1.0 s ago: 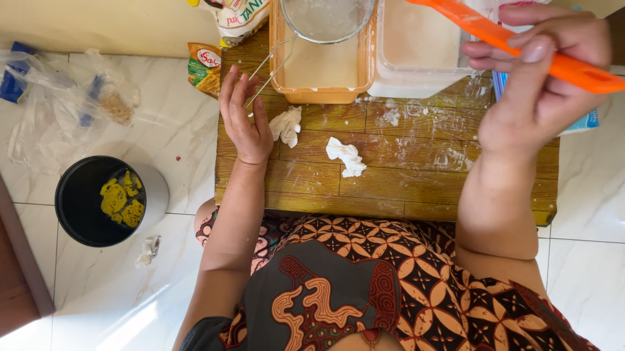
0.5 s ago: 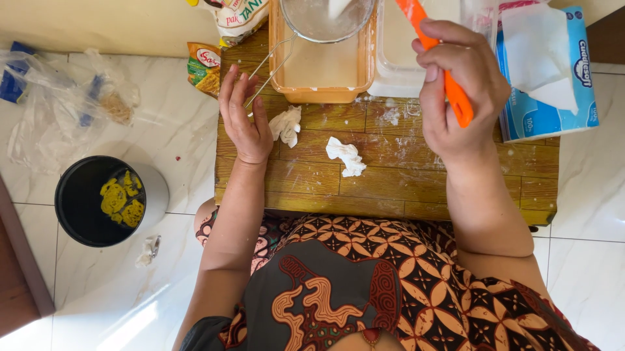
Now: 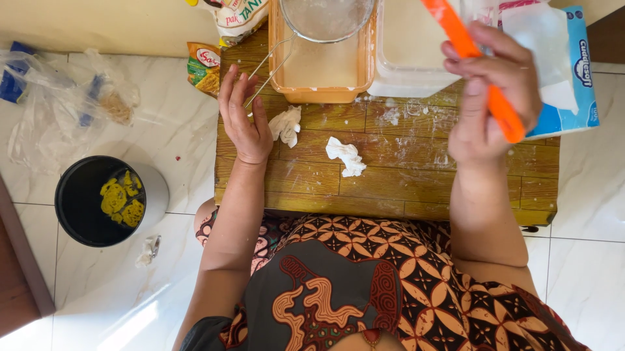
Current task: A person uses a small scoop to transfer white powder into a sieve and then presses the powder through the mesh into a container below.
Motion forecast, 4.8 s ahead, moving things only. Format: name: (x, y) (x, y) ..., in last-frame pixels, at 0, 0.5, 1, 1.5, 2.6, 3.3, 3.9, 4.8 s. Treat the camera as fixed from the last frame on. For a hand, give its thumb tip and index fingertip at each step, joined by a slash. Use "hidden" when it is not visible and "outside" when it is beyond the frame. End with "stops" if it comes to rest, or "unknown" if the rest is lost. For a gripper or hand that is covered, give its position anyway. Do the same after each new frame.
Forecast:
orange plastic scoop: (453, 27) (481, 34) (469, 46) (505, 34) (438, 31) (465, 49) (502, 47) (417, 31)
right hand: (476, 75)/(464, 58) (514, 59)/(501, 58) (525, 55)/(517, 51) (584, 36)/(569, 35) (438, 74)/(431, 65) (507, 56)/(495, 51) (595, 42)/(566, 48) (413, 59)/(408, 53)

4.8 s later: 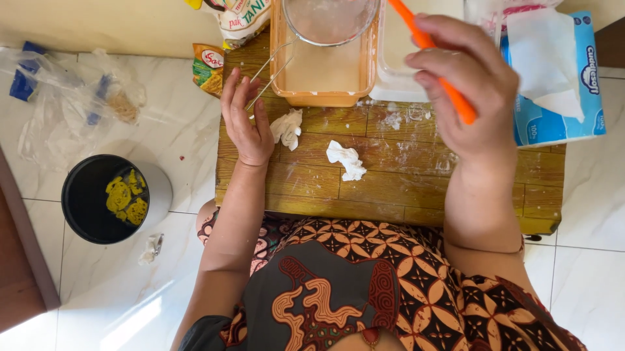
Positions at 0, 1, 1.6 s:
orange plastic scoop: (418, 34) (479, 33) (522, 13)
left hand: (259, 99)/(247, 79) (169, 52)/(170, 36) (226, 40)/(228, 30)
right hand: (413, 62)/(409, 56) (514, 13)/(511, 20) outside/(598, 30)

